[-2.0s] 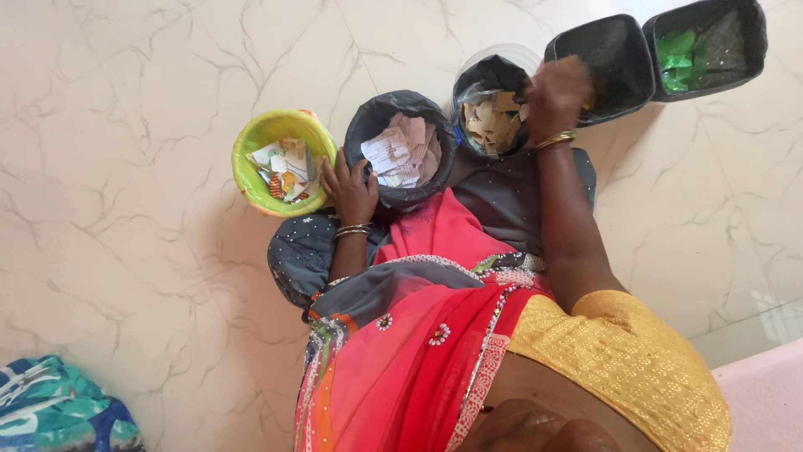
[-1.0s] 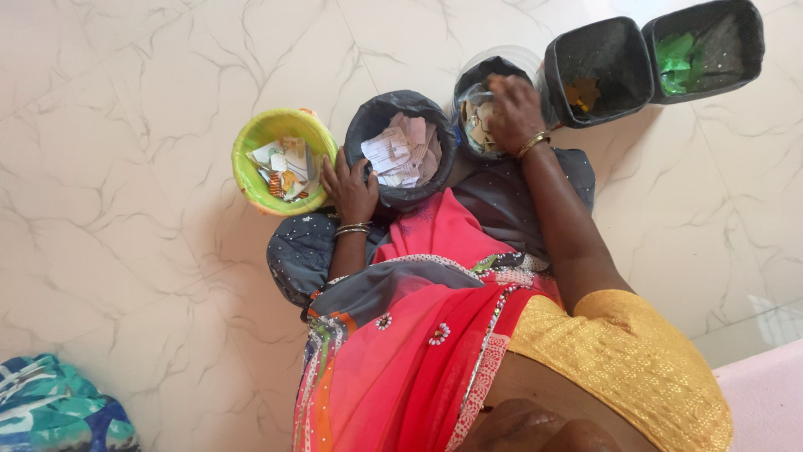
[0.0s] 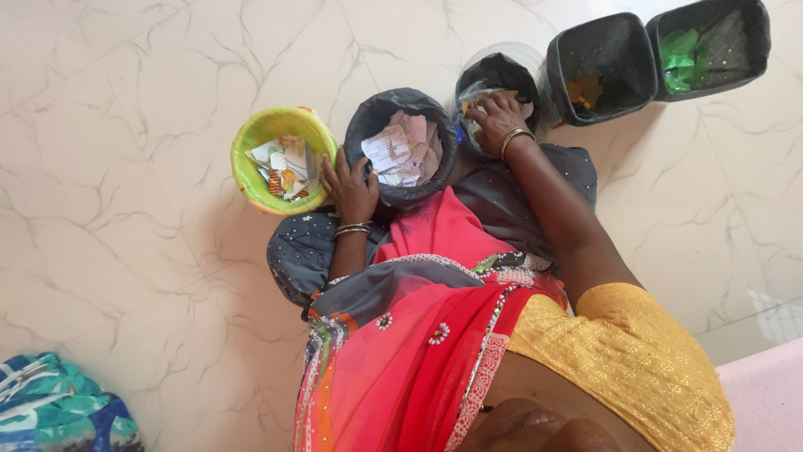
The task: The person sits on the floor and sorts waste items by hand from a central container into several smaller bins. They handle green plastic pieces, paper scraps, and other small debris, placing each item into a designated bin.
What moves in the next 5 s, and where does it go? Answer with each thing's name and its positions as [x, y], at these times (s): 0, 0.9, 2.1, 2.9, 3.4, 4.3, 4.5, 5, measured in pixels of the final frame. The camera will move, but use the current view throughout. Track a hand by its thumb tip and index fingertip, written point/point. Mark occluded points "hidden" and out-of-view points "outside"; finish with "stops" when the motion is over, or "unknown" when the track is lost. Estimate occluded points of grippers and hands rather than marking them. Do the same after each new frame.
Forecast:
right hand: [480, 136]/[468, 113] [504, 109]/[497, 96] [506, 107]/[505, 84] [491, 140]/[490, 125] [491, 149]/[483, 127] [487, 143]/[493, 127] [488, 139]/[492, 126] [536, 98]/[542, 74]

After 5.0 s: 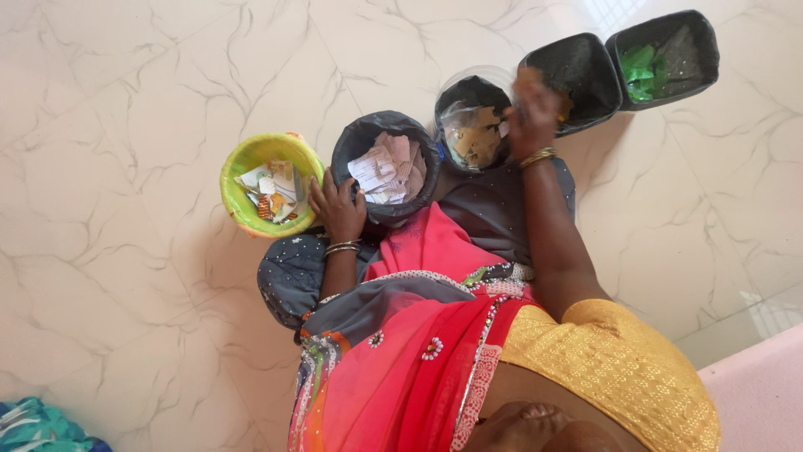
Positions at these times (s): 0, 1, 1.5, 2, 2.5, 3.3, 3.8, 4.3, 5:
right hand: [511, 114]/[515, 92] [473, 148]/[469, 126] [470, 153]/[471, 136] [515, 100]/[514, 97] [477, 148]/[472, 137] [480, 145]/[475, 139] [487, 138]/[480, 127] [487, 121]/[482, 115] [535, 77]/[538, 61]

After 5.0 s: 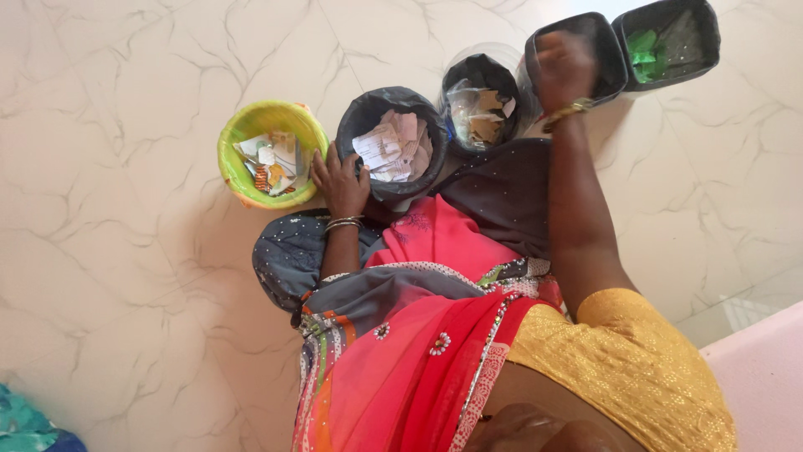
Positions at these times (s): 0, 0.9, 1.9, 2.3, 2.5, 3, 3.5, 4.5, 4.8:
right hand: [545, 58]/[550, 40] [483, 143]/[481, 138] [525, 68]/[525, 69] [523, 72]/[523, 68] [484, 121]/[488, 115] [484, 131]/[483, 115] [494, 102]/[490, 80] [540, 54]/[546, 50] [488, 136]/[490, 126]

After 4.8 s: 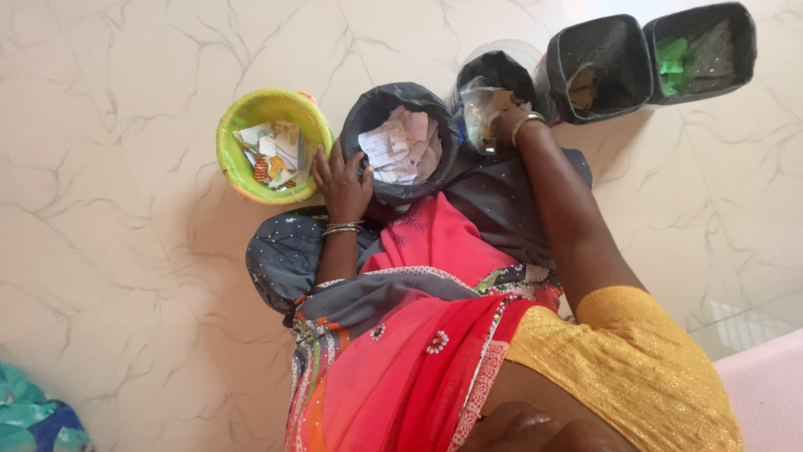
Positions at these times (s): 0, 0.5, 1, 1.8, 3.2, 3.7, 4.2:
right hand: [497, 139]/[499, 129] [492, 144]/[495, 135] [486, 137]/[493, 131] [534, 70]/[531, 64] [515, 94]/[520, 75] [542, 77]/[540, 69] [497, 127]/[493, 118]

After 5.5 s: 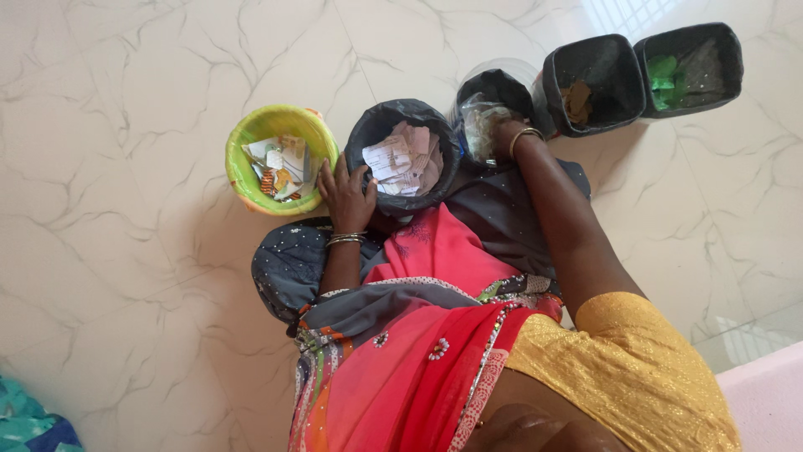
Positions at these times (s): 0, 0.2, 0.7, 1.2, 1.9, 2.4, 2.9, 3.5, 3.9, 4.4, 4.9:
right hand: [492, 145]/[491, 139] [499, 130]/[493, 122] [515, 109]/[516, 93] [570, 86]/[572, 77] [488, 156]/[495, 143] [508, 119]/[510, 107] [548, 83]/[551, 82] [489, 158]/[488, 155] [493, 150]/[490, 143] [538, 86]/[539, 84] [491, 154]/[486, 151]

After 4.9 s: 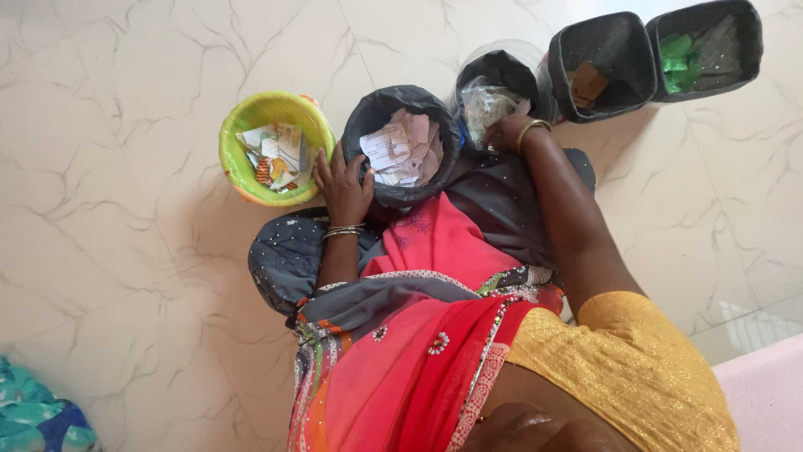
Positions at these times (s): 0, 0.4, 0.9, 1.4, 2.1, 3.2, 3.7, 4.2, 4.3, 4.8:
left hand: [370, 172]/[361, 158] [372, 172]/[361, 158] [370, 172]/[360, 158] [370, 172]/[360, 157] [370, 173]/[360, 158] [377, 158]/[366, 143] [365, 155]/[354, 141] [362, 158]/[350, 143] [365, 159]/[353, 144] [368, 161]/[357, 147]
right hand: [493, 141]/[488, 138] [496, 137]/[490, 133] [555, 63]/[559, 60] [531, 80]/[531, 72] [492, 146]/[475, 116] [501, 121]/[502, 102] [504, 121]/[506, 101] [486, 139]/[475, 83] [483, 139]/[470, 83] [488, 116]/[487, 96]

